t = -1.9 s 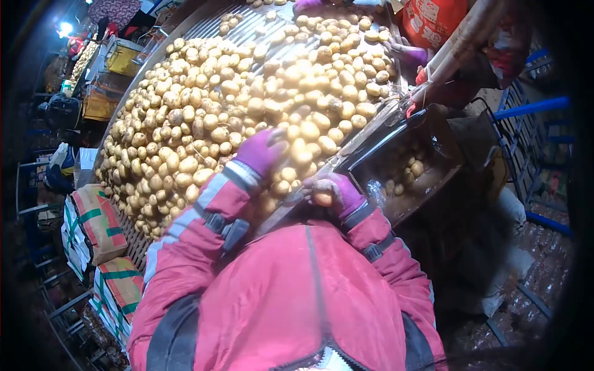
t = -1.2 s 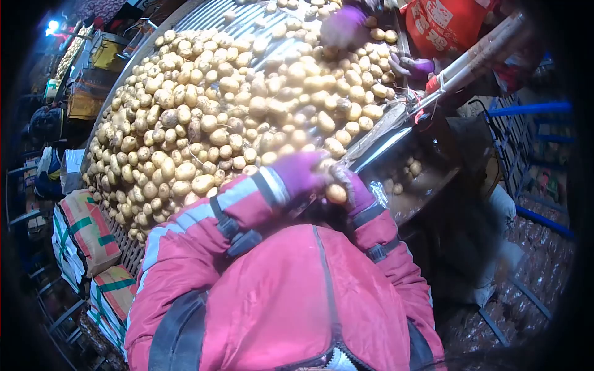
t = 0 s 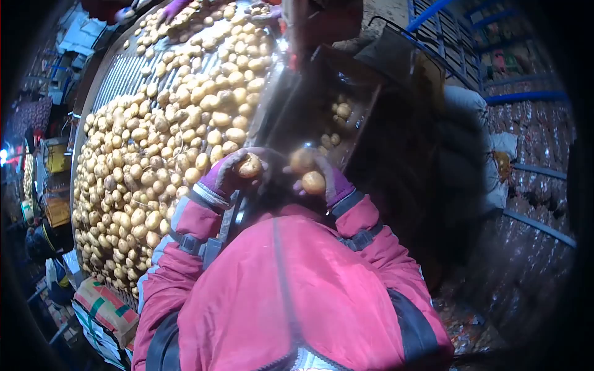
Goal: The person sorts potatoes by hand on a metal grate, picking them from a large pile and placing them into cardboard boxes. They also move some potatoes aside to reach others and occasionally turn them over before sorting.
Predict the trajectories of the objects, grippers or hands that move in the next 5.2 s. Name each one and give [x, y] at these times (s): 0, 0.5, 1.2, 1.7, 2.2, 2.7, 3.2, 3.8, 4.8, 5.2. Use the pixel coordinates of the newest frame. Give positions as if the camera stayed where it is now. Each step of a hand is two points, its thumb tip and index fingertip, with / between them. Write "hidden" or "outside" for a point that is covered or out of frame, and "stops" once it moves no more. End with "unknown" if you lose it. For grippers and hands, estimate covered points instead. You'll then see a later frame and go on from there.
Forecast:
small round yellow potato: [314, 183] [351, 192] hidden hidden hidden hidden hidden hidden hidden hidden
brownish yellow potato: [302, 161] [348, 170] hidden hidden hidden hidden hidden hidden hidden hidden
blemished yellow potato: [249, 166] [304, 148] hidden hidden hidden hidden hidden hidden hidden hidden
oval yellow potato: hidden hidden hidden hidden hidden hidden hidden [205, 233] [398, 197] hidden
yellow potato: hidden hidden hidden hidden hidden hidden hidden [136, 222] [395, 173] hidden
left hand: [242, 147]/[262, 151] [308, 133]/[308, 123] [271, 197]/[270, 183] [188, 258]/[187, 247] [189, 225]/[191, 220] [167, 265]/[155, 257] [135, 268]/[129, 262] [143, 225]/[135, 212] [271, 204]/[269, 184] [256, 208]/[255, 191]
right hand: [313, 153]/[295, 157] [363, 166]/[346, 163] [431, 130]/[420, 123] [224, 227]/[222, 228] [195, 208]/[193, 203] [160, 222]/[158, 216] [149, 226]/[147, 218] [190, 229]/[187, 224] [409, 174]/[394, 169] [441, 141]/[430, 137]

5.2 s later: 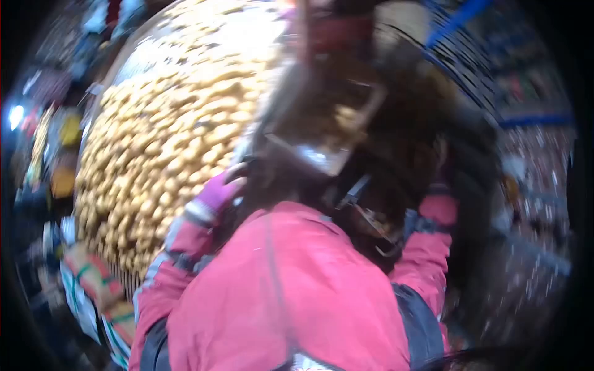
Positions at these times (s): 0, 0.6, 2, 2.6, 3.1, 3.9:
small yellow potato: hidden [165, 239] [380, 213] hidden hidden hidden
left hand: [244, 182]/[247, 169] [160, 244]/[162, 235] [204, 187]/[211, 174] [167, 201]/[171, 190] [144, 268]/[143, 262] [152, 263]/[146, 255]
right hand: [439, 142]/[429, 138] [178, 187]/[177, 186] [386, 196]/[371, 195] [273, 137]/[269, 138] [163, 236]/[158, 229] [139, 265]/[144, 263]

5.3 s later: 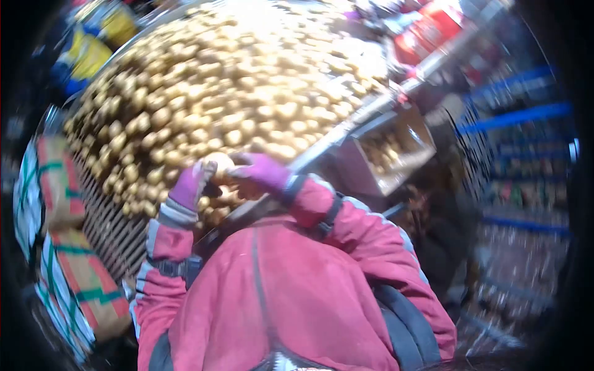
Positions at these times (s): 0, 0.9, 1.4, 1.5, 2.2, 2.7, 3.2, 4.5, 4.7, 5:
large yellow potato: [219, 168] [442, 217] hidden hidden hidden hidden hidden hidden hidden hidden
oblong yellow potato: [249, 189] [431, 235] [412, 191] [399, 182] hidden hidden hidden hidden hidden hidden
pale yellow potato: hidden hidden hidden hidden hidden hidden hidden [381, 170] [406, 153] hidden
left hand: [211, 161]/[221, 163] [361, 178]/[357, 174] [328, 175]/[325, 169] [310, 174]/[307, 168] [204, 162]/[193, 141] [161, 212]/[151, 198] [116, 149]/[110, 144] [333, 166]/[332, 162] [317, 186]/[325, 178] [207, 172]/[208, 161]
right hand: [230, 173]/[225, 168] [444, 223]/[443, 219] [424, 172]/[415, 167] [406, 163]/[399, 158] [321, 119]/[312, 114] [180, 128]/[182, 123] [182, 134]/[184, 135] [375, 175]/[375, 167] [404, 162]/[396, 161] [390, 136]/[383, 131]

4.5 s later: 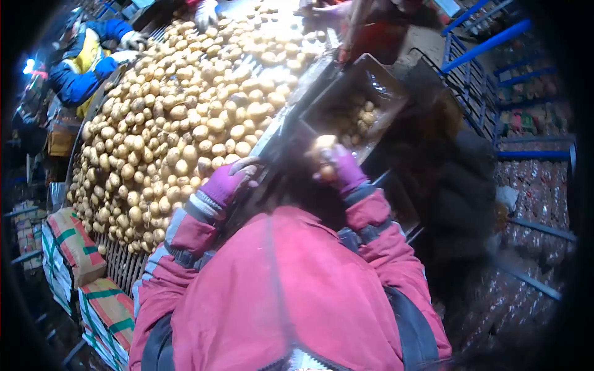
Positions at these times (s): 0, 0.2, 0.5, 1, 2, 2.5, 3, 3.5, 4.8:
pale yellow potato: [324, 148] [363, 116] hidden hidden hidden hidden hidden hidden hidden
oval yellow potato: hidden hidden hidden hidden [172, 166] [230, 176] [418, 168] hidden hidden
round yellow potato: hidden hidden hidden hidden [130, 171] [209, 163] [426, 146] hidden hidden
small yellow potato: hidden hidden hidden hidden hidden hidden [267, 178] [320, 159] hidden
left hand: [251, 168]/[259, 161] [252, 190]/[257, 180] [163, 207]/[161, 197] [126, 220]/[129, 212] [134, 175]/[126, 161] [191, 181]/[194, 166] [276, 162]/[283, 159] [321, 155]/[327, 158] [137, 222]/[132, 214]
right hand: [316, 157]/[317, 147] [363, 126]/[356, 127] [333, 104]/[327, 101] [143, 199]/[139, 194] [160, 162]/[159, 161] [214, 164]/[213, 165] [413, 165]/[409, 158] [313, 166]/[311, 153] [137, 153]/[133, 145]

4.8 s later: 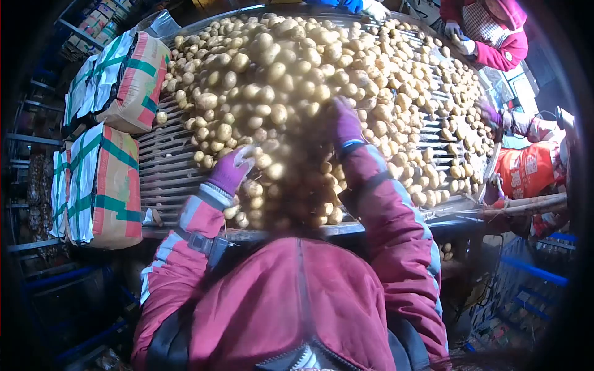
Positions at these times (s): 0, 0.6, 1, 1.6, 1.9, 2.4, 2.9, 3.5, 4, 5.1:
yellow potato: hidden hidden [372, 215] [401, 252] [432, 281] hidden hidden hidden hidden hidden
blemished yellow potato: hidden hidden hidden [402, 230] [440, 265] hidden hidden hidden hidden hidden
small round yellow potato: hidden hidden hidden hidden hidden hidden [334, 168] [322, 167] [318, 158] [384, 238]
round yellow potato: hidden hidden hidden hidden hidden hidden hidden hidden [241, 60] [385, 218]
left hand: [255, 162]/[254, 147] [339, 110]/[335, 89] [338, 127]/[333, 113] [403, 226]/[404, 216] [396, 218]/[392, 211] [340, 155]/[338, 143] [337, 175]/[336, 163] [258, 101]/[253, 90] [243, 68]/[237, 51] [380, 222]/[390, 201]
right hand: [326, 114]/[329, 104] [360, 180]/[358, 172] [363, 201]/[362, 189] [410, 229]/[398, 225] [444, 268]/[440, 259] [447, 239]/[444, 229] [358, 172]/[348, 164] [321, 155]/[315, 149] [318, 156]/[315, 144] [397, 211]/[385, 207]

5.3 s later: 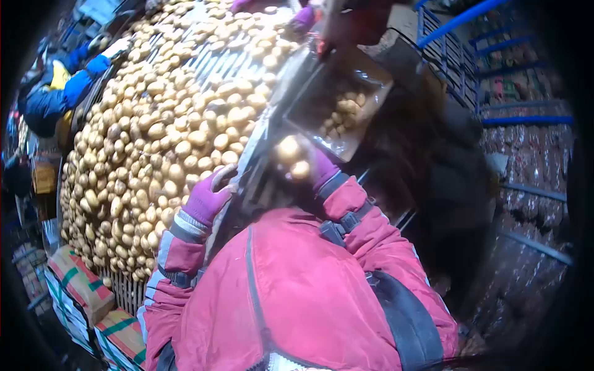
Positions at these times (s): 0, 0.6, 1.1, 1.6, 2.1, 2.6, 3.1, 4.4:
round yellow potato: [289, 148] [380, 111] hidden hidden hidden hidden hidden hidden
oval yellow potato: hidden hidden hidden hidden hidden [144, 248] [164, 244] [350, 175]
large yellow potato: hidden hidden hidden hidden hidden hidden [104, 246] [339, 151]
left hand: [230, 189]/[229, 167] [294, 175]/[294, 159] [282, 181]/[281, 166] [182, 236]/[178, 223] [119, 229]/[112, 224] [129, 244]/[125, 237] [107, 246]/[99, 244] [261, 190]/[261, 175]
right hand: [291, 136]/[273, 147] [390, 114]/[384, 111] [415, 114]/[406, 111] [211, 172]/[206, 170] [165, 234]/[164, 230] [132, 242]/[138, 242] [154, 238]/[149, 238] [353, 150]/[338, 145]

